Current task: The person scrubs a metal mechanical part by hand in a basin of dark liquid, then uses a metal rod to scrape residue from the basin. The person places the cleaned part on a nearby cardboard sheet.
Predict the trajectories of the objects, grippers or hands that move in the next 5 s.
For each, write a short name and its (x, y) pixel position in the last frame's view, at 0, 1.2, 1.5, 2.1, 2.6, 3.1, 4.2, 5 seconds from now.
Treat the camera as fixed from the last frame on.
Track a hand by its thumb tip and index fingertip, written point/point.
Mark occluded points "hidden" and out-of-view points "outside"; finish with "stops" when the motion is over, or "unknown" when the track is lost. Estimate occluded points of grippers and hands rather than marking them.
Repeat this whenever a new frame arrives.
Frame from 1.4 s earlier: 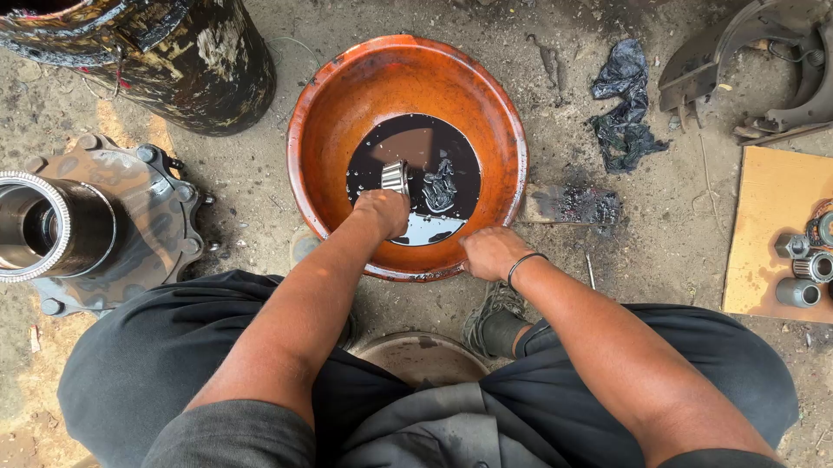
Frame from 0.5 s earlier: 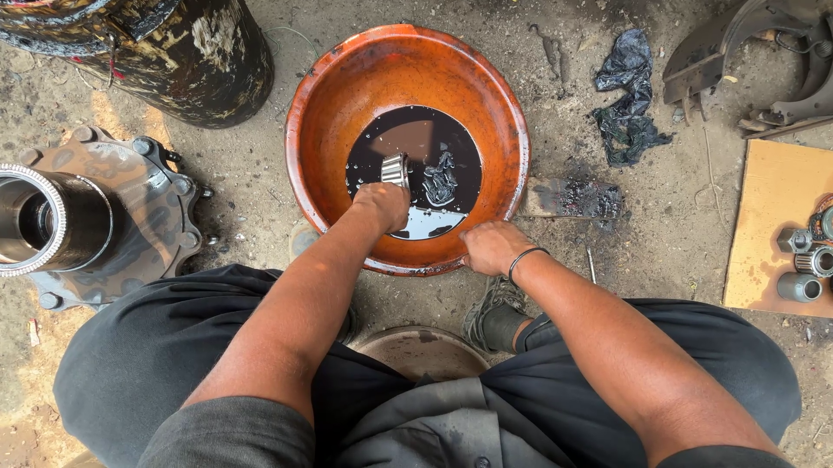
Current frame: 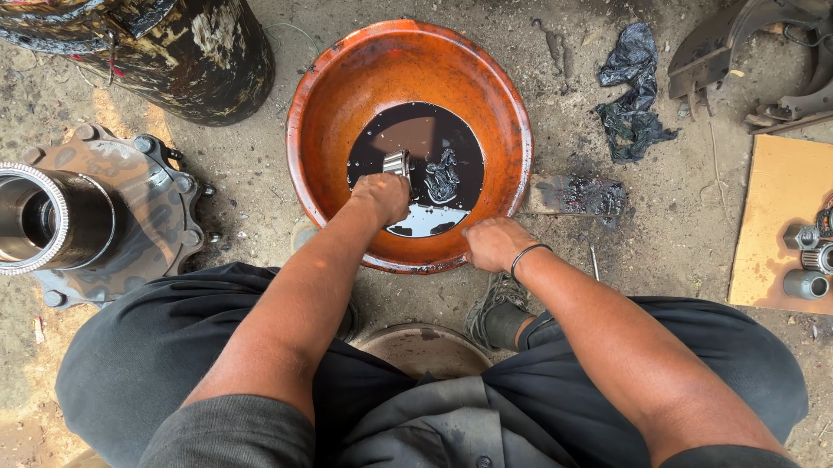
metal tapered roller bearing: (397, 166) (397, 167) (397, 167) (400, 177) (393, 179) (395, 176) (391, 195) (391, 193)
small oil-soaked dark rag: (441, 177) (441, 177) (441, 177) (437, 181) (431, 180) (447, 190) (402, 167) hidden
left hand: (392, 204)/(386, 205) (393, 204)/(393, 194) (391, 204)/(393, 194) (402, 194)/(394, 177) (405, 199)/(371, 186) (406, 193)/(368, 174) (395, 208)/(379, 188) (392, 204)/(375, 178)
right hand: (466, 259)/(469, 234) (466, 259)/(468, 236) (465, 255)/(471, 235) (434, 199)/(439, 179) (435, 198)/(438, 168) (452, 224)/(441, 217) (407, 179)/(405, 173) (406, 180)/(397, 170)

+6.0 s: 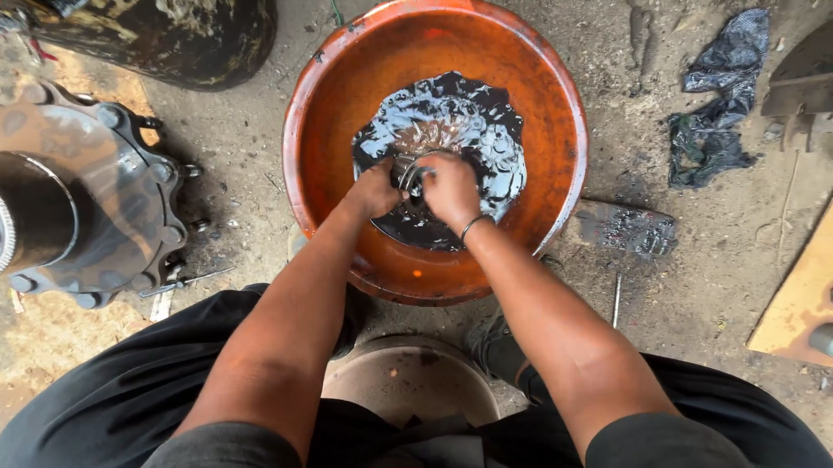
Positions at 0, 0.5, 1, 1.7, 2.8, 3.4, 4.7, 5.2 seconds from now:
small oil-soaked dark rag: hidden (454, 193) (456, 170) (432, 170) (441, 165) hidden (448, 181) (446, 189)
right hand: (434, 172)/(425, 163) (464, 197)/(457, 192) (454, 179)/(459, 168) (433, 173)/(437, 157) (435, 164)/(437, 158) (436, 169)/(431, 168) (453, 178)/(448, 177) (450, 171)/(443, 169)

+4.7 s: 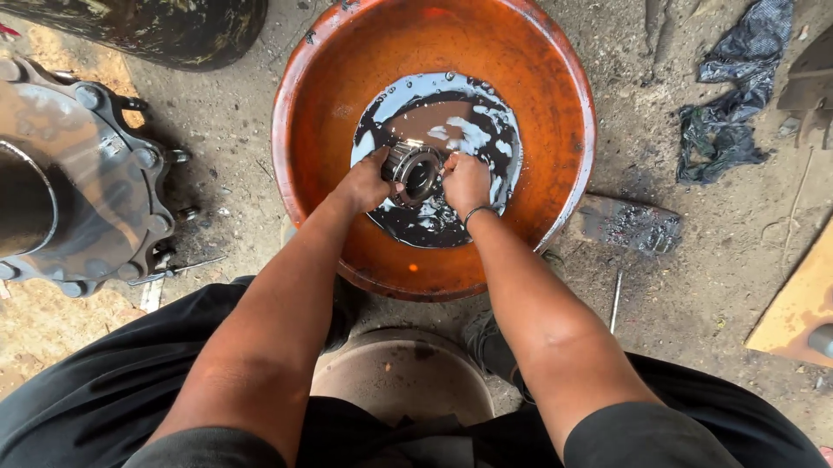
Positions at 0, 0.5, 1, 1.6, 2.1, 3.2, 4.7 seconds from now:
metal tapered roller bearing: (413, 172) (412, 176) (413, 174) (414, 164) (412, 156) stops
small oil-soaked dark rag: (444, 170) (442, 179) (440, 187) (417, 206) (418, 188) (481, 193) (438, 151)
left hand: (402, 188)/(386, 144) (399, 190)/(385, 150) (402, 187)/(388, 157) (410, 183)/(388, 160) (413, 171)/(395, 152) (408, 163)/(402, 148) (417, 177)/(400, 127)
right hand: (449, 168)/(444, 167) (447, 160)/(439, 158) (445, 183)/(442, 179) (421, 211)/(423, 202) (417, 180)/(426, 183) (483, 198)/(498, 194) (426, 157)/(437, 142)

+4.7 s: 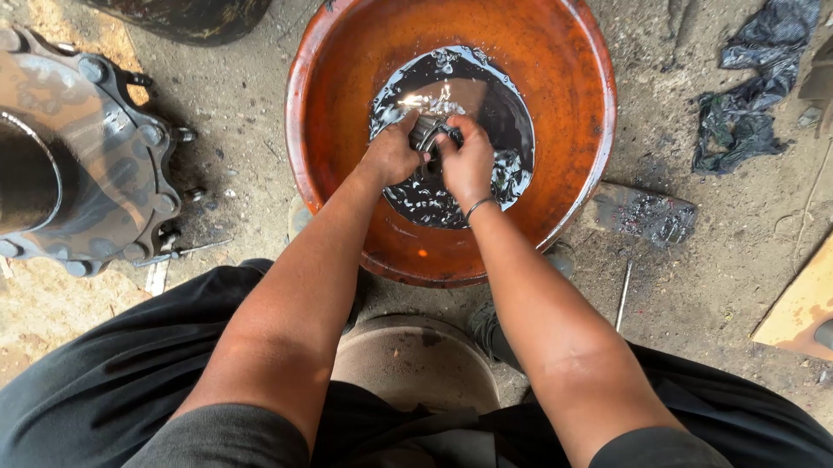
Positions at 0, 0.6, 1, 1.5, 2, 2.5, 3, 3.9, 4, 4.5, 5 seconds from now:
small oil-soaked dark rag: (450, 133) (448, 126) (442, 136) (445, 139) (442, 135) (440, 130) (441, 137) (446, 142) (438, 145) (446, 139) (454, 162)
right hand: (438, 139)/(449, 124) (442, 132)/(455, 122) (448, 134)/(445, 130) (445, 136)/(445, 132) (447, 144)/(439, 139) (451, 125)/(449, 124) (450, 119)/(452, 119) (456, 128)/(456, 127) (444, 125)/(451, 127) (448, 126)/(452, 127) (464, 148)/(466, 151)

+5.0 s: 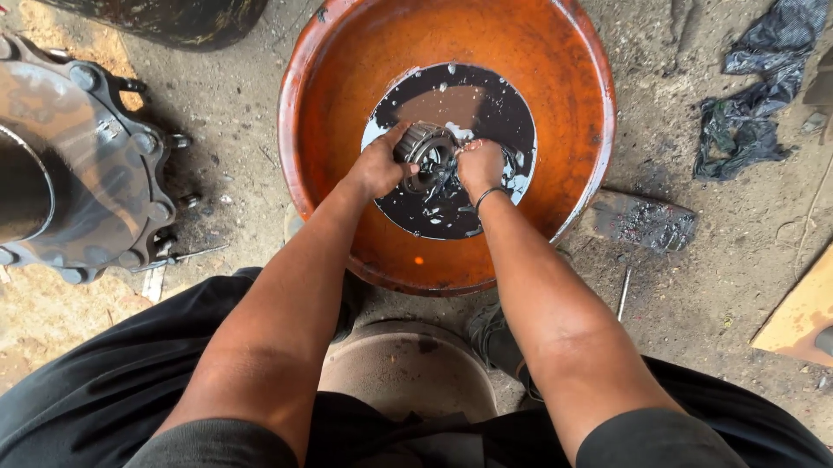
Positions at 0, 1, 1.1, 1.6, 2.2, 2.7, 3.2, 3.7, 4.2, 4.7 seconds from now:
small oil-soaked dark rag: (452, 166) (442, 188) (438, 193) (432, 205) (498, 177) (453, 203) (434, 147) (444, 145) (431, 172) (447, 139)
left hand: (417, 172)/(406, 120) (416, 162)/(393, 129) (419, 160)/(391, 127) (428, 167)/(388, 141) (420, 166)/(396, 131) (415, 174)/(399, 122) (418, 148)/(407, 123) (426, 146)/(411, 125) stops
right hand: (462, 152)/(463, 155) (446, 183)/(448, 172) (440, 190)/(443, 179) (435, 189)/(434, 187) (479, 212)/(474, 179) (460, 218)/(453, 209) (427, 154)/(432, 140) (436, 154)/(449, 145) (428, 183)/(430, 158) (431, 143)/(435, 140)

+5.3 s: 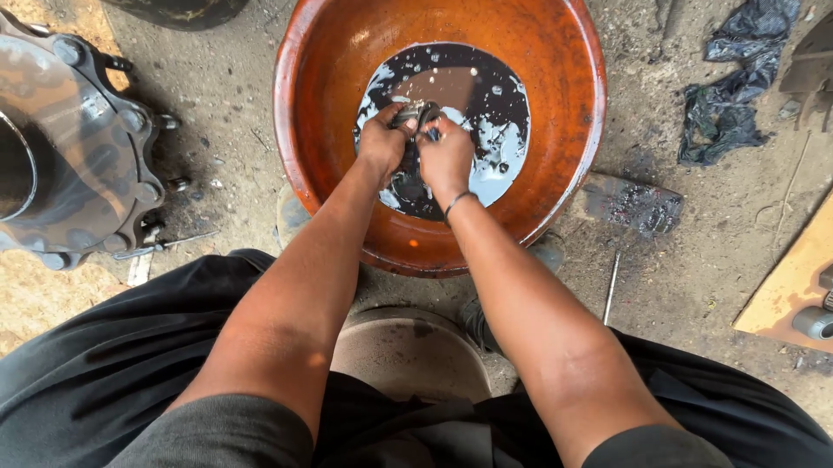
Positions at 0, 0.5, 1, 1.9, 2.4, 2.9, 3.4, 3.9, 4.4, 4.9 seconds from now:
small oil-soaked dark rag: (433, 133) (428, 184) (469, 169) (433, 124) (444, 122) (434, 132) (436, 120) (448, 126) (433, 131) (429, 121)
left hand: (414, 123)/(405, 107) (408, 126)/(402, 110) (405, 122)/(398, 107) (419, 142)/(400, 102) (427, 146)/(409, 101) (425, 149)/(409, 99) (425, 145)/(408, 98) (429, 148)/(413, 95) (423, 148)/(409, 101) (412, 144)/(396, 101)
right hand: (418, 142)/(423, 137) (420, 188)/(419, 177) (455, 191)/(458, 170) (438, 129)/(432, 111) (445, 122)/(448, 112) (444, 135)/(432, 121) (440, 125)/(438, 110) (447, 126)/(445, 117) (436, 125)/(434, 120) (429, 112)/(426, 105)

